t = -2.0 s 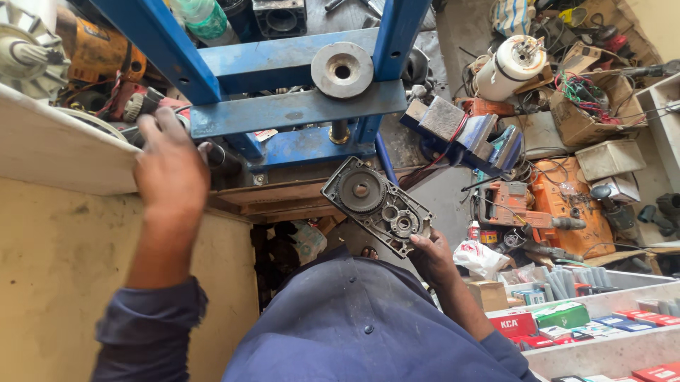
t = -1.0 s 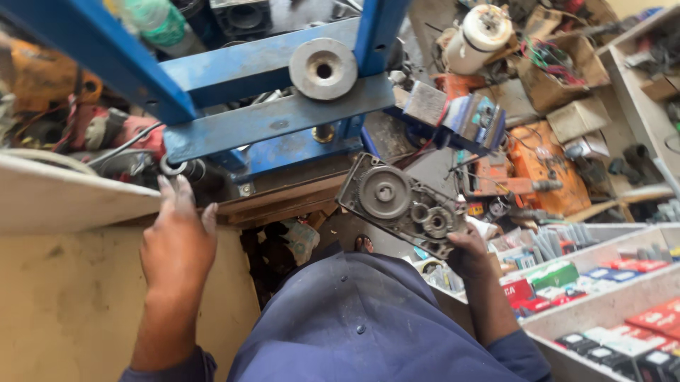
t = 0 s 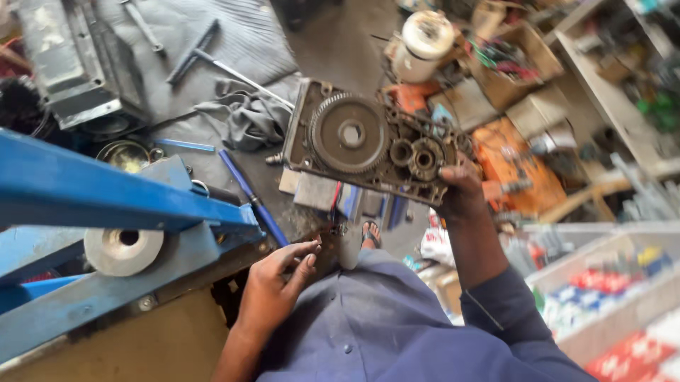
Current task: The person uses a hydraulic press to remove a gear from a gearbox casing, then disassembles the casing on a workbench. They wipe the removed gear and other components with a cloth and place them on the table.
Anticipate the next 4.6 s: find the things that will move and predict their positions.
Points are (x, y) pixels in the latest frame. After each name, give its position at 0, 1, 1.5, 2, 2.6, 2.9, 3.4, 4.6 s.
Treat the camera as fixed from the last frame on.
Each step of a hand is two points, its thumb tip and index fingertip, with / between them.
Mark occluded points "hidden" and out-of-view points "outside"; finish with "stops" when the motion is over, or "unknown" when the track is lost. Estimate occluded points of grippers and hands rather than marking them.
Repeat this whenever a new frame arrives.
grey metal gearbox casing: (377, 143) (425, 100) (434, 37) outside outside outside stops
large steel gear: (350, 134) (376, 106) (396, 42) outside outside outside outside outside
grey cloth rag: (246, 115) (246, 115) (246, 115) (246, 115) (246, 115) (246, 115) (246, 115) outside
left hand: (311, 262)/(312, 244) (436, 92)/(401, 1) outside outside outside outside outside outside
right hand: (446, 173)/(418, 140) (486, 95)/(461, 93) (498, 1)/(477, 6) outside outside outside outside outside

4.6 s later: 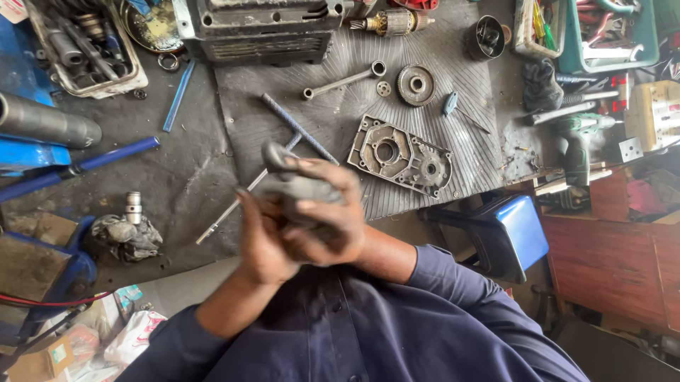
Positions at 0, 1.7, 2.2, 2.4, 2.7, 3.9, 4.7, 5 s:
grey cloth rag: (297, 196) (224, 177) stops
short steel crankshaft assembly: hidden hidden hidden hidden outside (474, 132) (469, 132) (466, 133)
left hand: (240, 195)/(297, 184) (192, 133)/(174, 120) unknown
right hand: (298, 235)/(310, 197) (257, 213)/(248, 198) (293, 208)/(285, 196) (323, 208)/(320, 193) (359, 202)/(358, 183) (464, 148)/(468, 130) (460, 144)/(468, 122) (462, 141)/(466, 124)

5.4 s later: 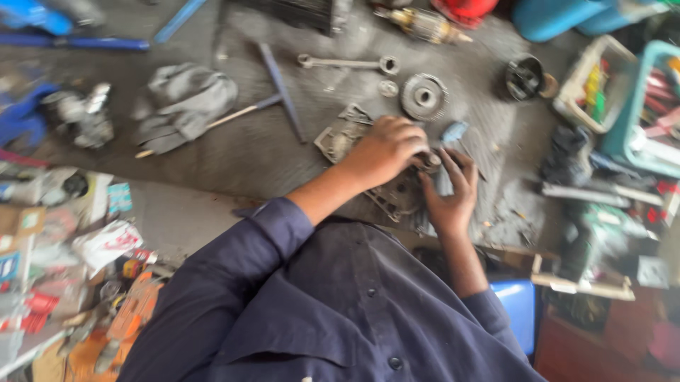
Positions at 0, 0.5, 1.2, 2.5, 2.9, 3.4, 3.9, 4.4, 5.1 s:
grey metal gearbox casing: (367, 166) (368, 165) (348, 163) (350, 159) (350, 159) (350, 159) (350, 159) (341, 155) (321, 152)
round steel ball bearing: (429, 160) (426, 160) (437, 150) (452, 134) (400, 122) (364, 129) (338, 167) (292, 142) (250, 144)
short steel crankshaft assembly: (426, 161) (428, 165) (430, 161) (430, 161) (430, 161) (419, 149) (420, 165) (434, 169) (434, 169)
left hand: (416, 162)/(424, 148) (377, 219)/(411, 148) (357, 206)/(373, 135) (435, 139)/(451, 104) (399, 124)/(407, 91) (362, 131)/(364, 119) (344, 172)/(336, 162) (269, 136)/(295, 138) (235, 140)/(251, 136)
right hand: (424, 177)/(441, 150) (413, 182)/(443, 148) (432, 168)/(453, 143) (436, 154)/(472, 116) (435, 151)/(455, 121) (432, 150)/(444, 137) (425, 189)/(438, 176) (368, 201)/(380, 125) (339, 200)/(369, 139)

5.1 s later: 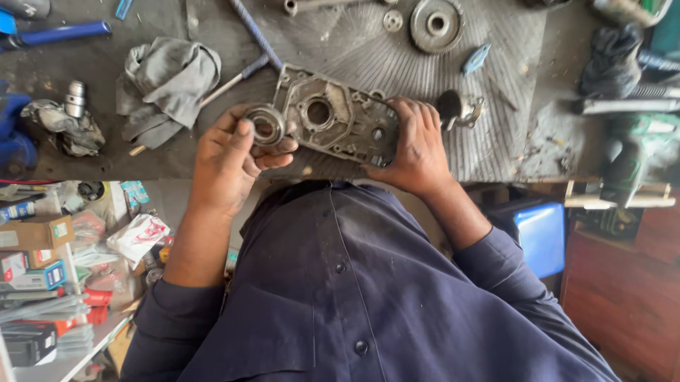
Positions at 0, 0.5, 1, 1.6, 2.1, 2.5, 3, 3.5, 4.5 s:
grey cloth rag: (170, 87) (170, 87) (170, 87) (170, 87) (170, 87) (170, 87) (170, 87) (170, 87) (25, 111)
round steel ball bearing: (263, 126) (292, 178) (267, 195) (259, 200) (259, 200) (259, 199) (258, 197) (272, 183) (278, 153)
left hand: (248, 125)/(263, 116) (299, 179)/(297, 177) (270, 197)/(277, 193) (263, 201)/(269, 196) (264, 199)/(269, 196) (263, 199)/(268, 194) (262, 196)/(267, 193) (265, 177)/(267, 165) outside
right hand: (367, 165)/(392, 94) (288, 193)/(288, 153) (257, 208)/(262, 178) (247, 213)/(254, 182) (247, 212)/(252, 181) (244, 212)/(250, 179) (245, 210)/(251, 176) (261, 198)/(267, 162) (267, 171)/(270, 128)

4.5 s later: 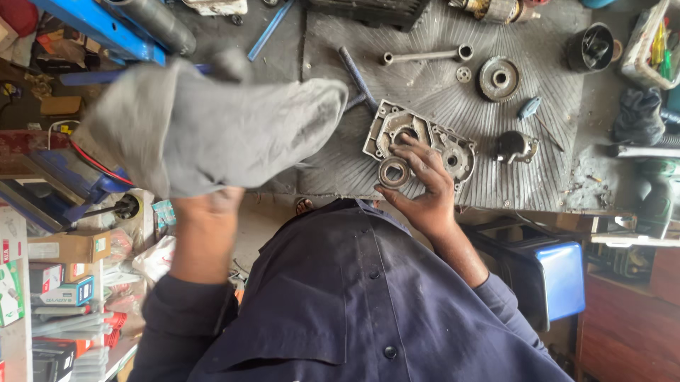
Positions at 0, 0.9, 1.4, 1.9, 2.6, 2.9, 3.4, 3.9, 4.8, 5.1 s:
grey cloth rag: (207, 127) (311, 136) (313, 113) (331, 98) (356, 152) (367, 155) (314, 144) (299, 146) (298, 140) (308, 153)
round steel ball bearing: (394, 172) (336, 157) (350, 145) (396, 151) (435, 149) (428, 150) (326, 132) hidden hidden hidden
left hand: (178, 139)/(199, 101) (300, 148)/(282, 112) (288, 102)/(272, 78) (316, 104)/(309, 106) (372, 151)/(359, 140) (395, 153)/(395, 129) (310, 122)/(315, 116) (300, 148)/(300, 149) (295, 151)/(297, 144) (298, 163)/(297, 147)
right hand: (379, 187)/(394, 151) (330, 175)/(336, 138) (338, 163)/(358, 130) (383, 171)/(411, 134) (424, 171)/(449, 131) (419, 166)/(428, 125) (362, 156)/(355, 157) (339, 153)/(331, 160) (304, 152)/(310, 136) (332, 138)/(334, 137)

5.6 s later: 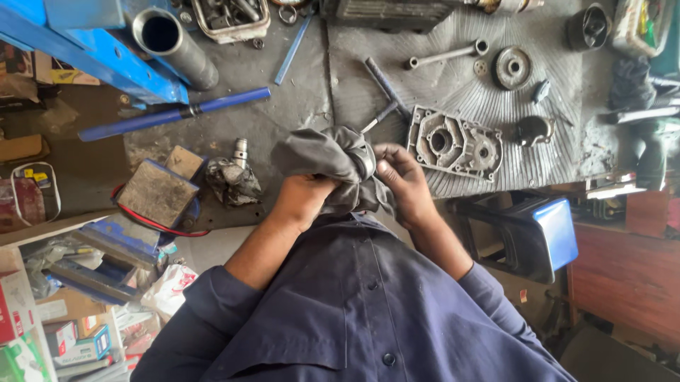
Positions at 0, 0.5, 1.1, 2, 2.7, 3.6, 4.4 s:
grey cloth rag: (331, 167) (328, 160) (368, 163) (363, 172) (373, 176) (359, 160) (352, 133)
round steel ball bearing: (367, 161) (355, 160) (367, 159) hidden hidden hidden (424, 161)
left hand: (339, 178)/(341, 168) (331, 167)/(334, 163) (352, 170)/(349, 161) (378, 166)/(377, 163) (366, 156)/(368, 164) (369, 172)/(372, 161) (334, 139)/(334, 131)
right hand: (380, 164)/(375, 151) (370, 180)/(371, 156) (451, 146)/(449, 142) (387, 184)/(385, 165) (399, 176)/(403, 161) (392, 180)/(395, 161) (477, 145)/(432, 142)

